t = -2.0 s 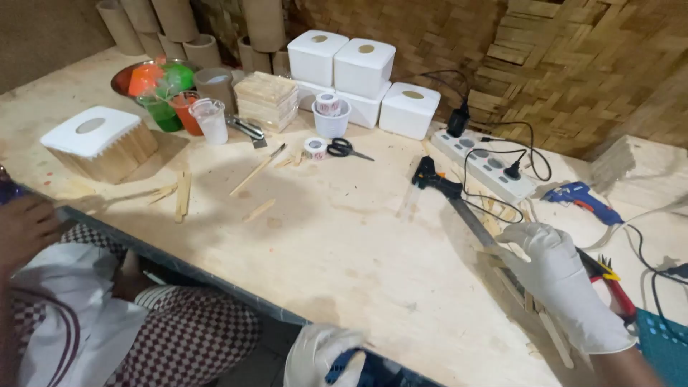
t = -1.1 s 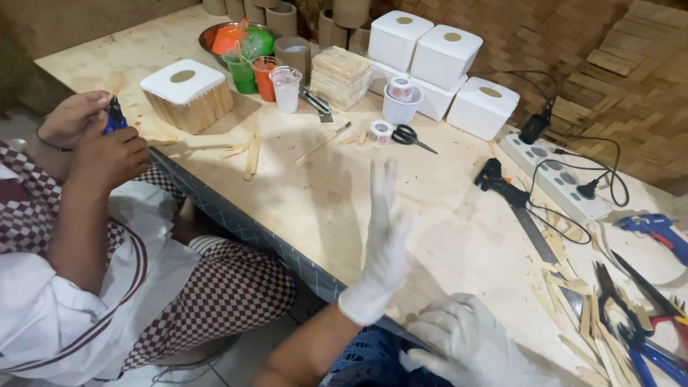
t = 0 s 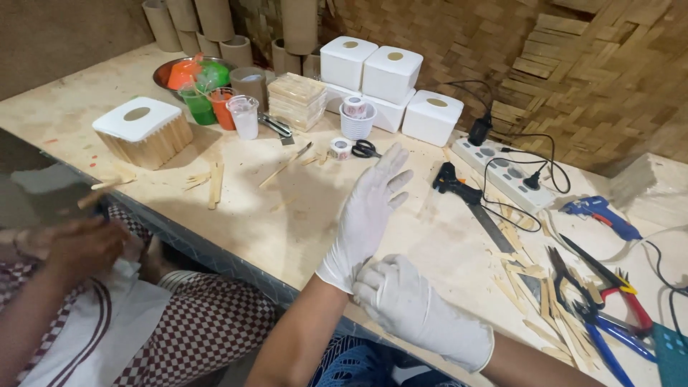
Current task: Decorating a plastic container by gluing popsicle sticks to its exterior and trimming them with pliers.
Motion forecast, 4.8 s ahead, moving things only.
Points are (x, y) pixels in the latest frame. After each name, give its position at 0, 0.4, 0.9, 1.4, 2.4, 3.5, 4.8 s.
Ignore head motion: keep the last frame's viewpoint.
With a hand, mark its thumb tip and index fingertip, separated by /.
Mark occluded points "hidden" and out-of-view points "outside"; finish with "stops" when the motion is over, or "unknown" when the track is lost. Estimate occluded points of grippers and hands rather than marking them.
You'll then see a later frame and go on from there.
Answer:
white plastic container: (431, 123) (431, 123) (420, 111) (421, 117) (407, 123) (379, 241) (393, 254)
white lid with oval hole: (436, 104) (436, 104) (431, 95) (437, 92) (424, 104) (390, 232) (404, 242)
left hand: (372, 167)/(397, 146) (363, 248)/(357, 220) (378, 263)/(356, 220) (372, 261)/(356, 227) (370, 261)/(357, 229) (388, 273)/(361, 210) (402, 294)/(382, 206)
right hand: (358, 296)/(358, 291) (422, 206)/(417, 180) (425, 128)/(429, 96) (432, 122)/(430, 94) (424, 141)/(433, 123) (396, 276)/(386, 236) (419, 275)/(426, 246)

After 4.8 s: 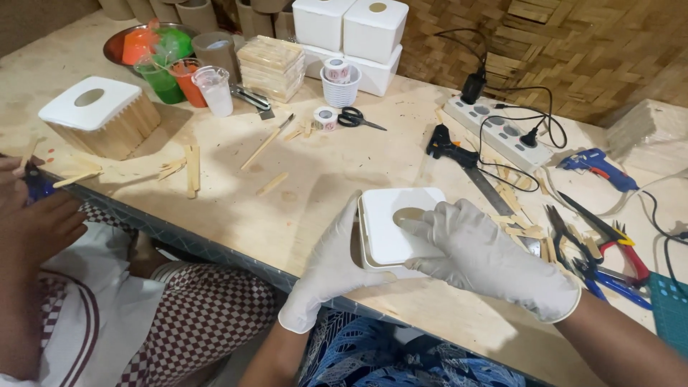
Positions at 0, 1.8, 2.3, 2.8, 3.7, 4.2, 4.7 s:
white plastic container: (400, 245) (474, 255) (468, 244) (455, 245) (464, 242) stops
white lid with oval hole: (406, 223) (388, 121) stops
left hand: (409, 280)/(380, 186) (424, 316)/(432, 238) (466, 299)/(431, 222) (448, 298)/(408, 210) (464, 285)/(425, 220) (467, 287)/(433, 229) (456, 288)/(432, 216)
right hand: (424, 255)/(429, 223) outside/(604, 385) unknown

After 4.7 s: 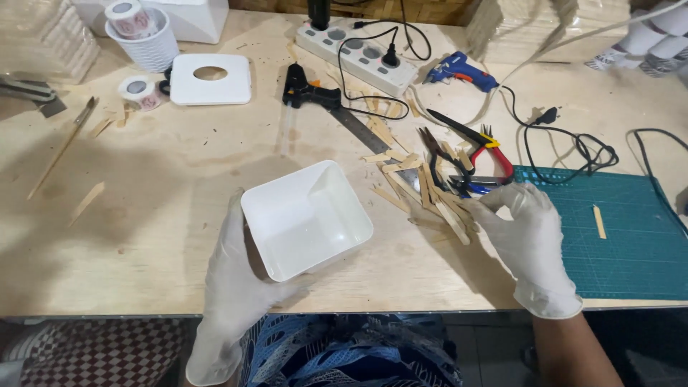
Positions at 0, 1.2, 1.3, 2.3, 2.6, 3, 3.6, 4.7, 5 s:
white plastic container: (307, 220) (283, 205) (284, 205) (297, 160) (277, 164) stops
pointed popsicle stick: hidden (453, 194) (451, 194) (391, 165) (396, 165) (393, 186) (388, 196) (422, 194) (386, 165)
left hand: (314, 272)/(272, 195) (308, 257)/(223, 200) (306, 256)/(228, 205) (329, 195)/(315, 172) (368, 169)/(371, 149) (373, 167)/(371, 161) (377, 185)/(372, 191) (389, 199)/(381, 198) (369, 196)/(369, 178)
right hand: (471, 202)/(482, 215) (467, 200)/(463, 194) (463, 199)/(463, 198) (403, 171)/(393, 170) (408, 175)/(402, 176) (404, 191)/(392, 188) (396, 216)/(380, 222) (416, 193)/(419, 195) (390, 163)/(381, 153)

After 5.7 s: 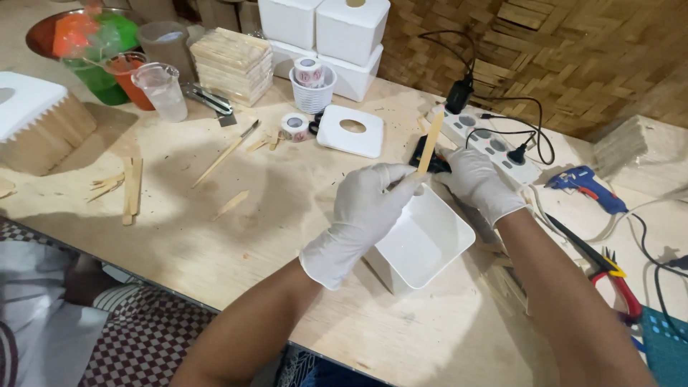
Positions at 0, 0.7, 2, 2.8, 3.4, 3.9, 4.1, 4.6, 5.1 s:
pointed popsicle stick: (429, 147) (459, 179) (468, 197) stops
black hot glue gun: (432, 159) (579, 200) (537, 220) (531, 219) (526, 219) stops
left hand: (423, 179)/(423, 181) (452, 211)/(441, 225) (451, 232)/(437, 249) (452, 233)/(455, 240) (452, 236)/(449, 242) (451, 237)/(448, 243) (451, 237)/(450, 243) (448, 241)/(444, 243) (446, 242)/(440, 243)
right hand: (438, 176)/(441, 151) (557, 213)/(539, 210) (534, 237)/(508, 248) (522, 238)/(510, 254) (512, 241)/(509, 254) (511, 239)/(507, 253) (514, 241)/(519, 257) (514, 239)/(513, 257) (512, 241)/(512, 262)

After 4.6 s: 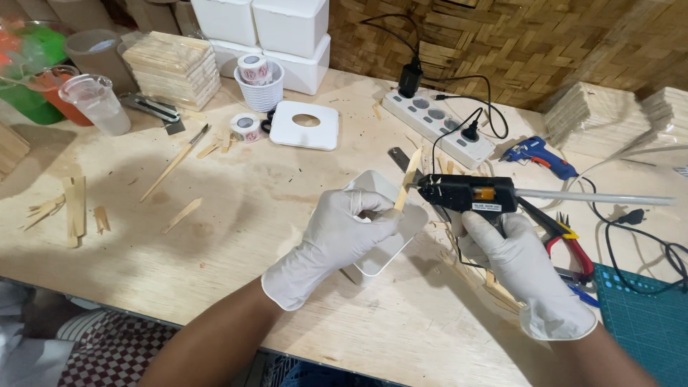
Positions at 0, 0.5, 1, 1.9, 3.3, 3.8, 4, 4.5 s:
pointed popsicle stick: (407, 181) (408, 181) (405, 181) (404, 186) (396, 174) (393, 187) (396, 241) (355, 240)
black hot glue gun: (469, 196) (469, 196) (463, 199) (465, 197) (475, 171) (464, 184) (449, 183) (395, 179)
left hand: (397, 224)/(393, 227) (395, 225)/(390, 228) (394, 227)/(386, 229) (392, 228)/(387, 230) (391, 217)/(387, 217) (385, 221)/(390, 226) (365, 263)/(370, 257) (342, 271)/(343, 272)
right hand: (462, 214)/(463, 232) (461, 217)/(464, 238) (455, 214)/(461, 231) (457, 220)/(463, 239) (465, 188)/(468, 202) (484, 207)/(484, 174) (465, 206)/(467, 173) (411, 192)/(408, 168)

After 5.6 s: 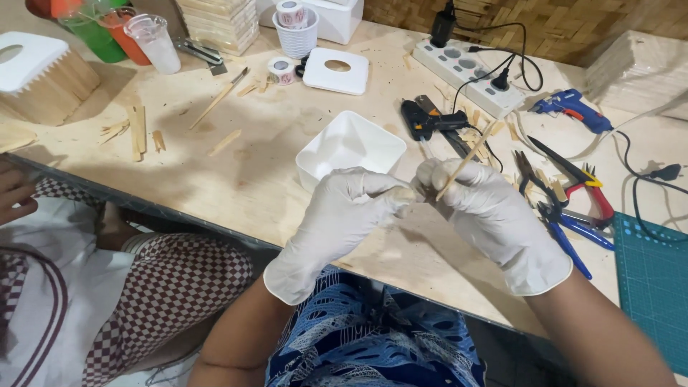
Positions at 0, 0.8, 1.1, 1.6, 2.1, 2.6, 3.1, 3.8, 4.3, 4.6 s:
white plastic container: (351, 154) (411, 168) (412, 165) (411, 164) (416, 166) (417, 170) (417, 169) (402, 160) (358, 137) (352, 141)
pointed popsicle stick: (466, 161) (435, 221) (422, 217) (411, 211) (414, 216) (409, 218) (406, 218) (482, 187) (539, 158) (425, 214)
left hand: (416, 196)/(418, 196) (396, 227)/(404, 220) (405, 221)/(409, 215) (403, 222)/(411, 204) (406, 224)/(409, 210) (396, 211)/(398, 206) (400, 207)/(394, 199) (407, 219)/(364, 228) (365, 187)/(359, 185) (364, 195)/(350, 187)
right hand: (437, 190)/(435, 183) (450, 227)/(447, 216) (446, 224)/(451, 216) (439, 224)/(450, 219) (440, 229)/(452, 221) (467, 202)/(444, 220) (427, 234)/(429, 232) (493, 195)/(500, 211) (545, 169)/(551, 179) (462, 227)/(466, 217)

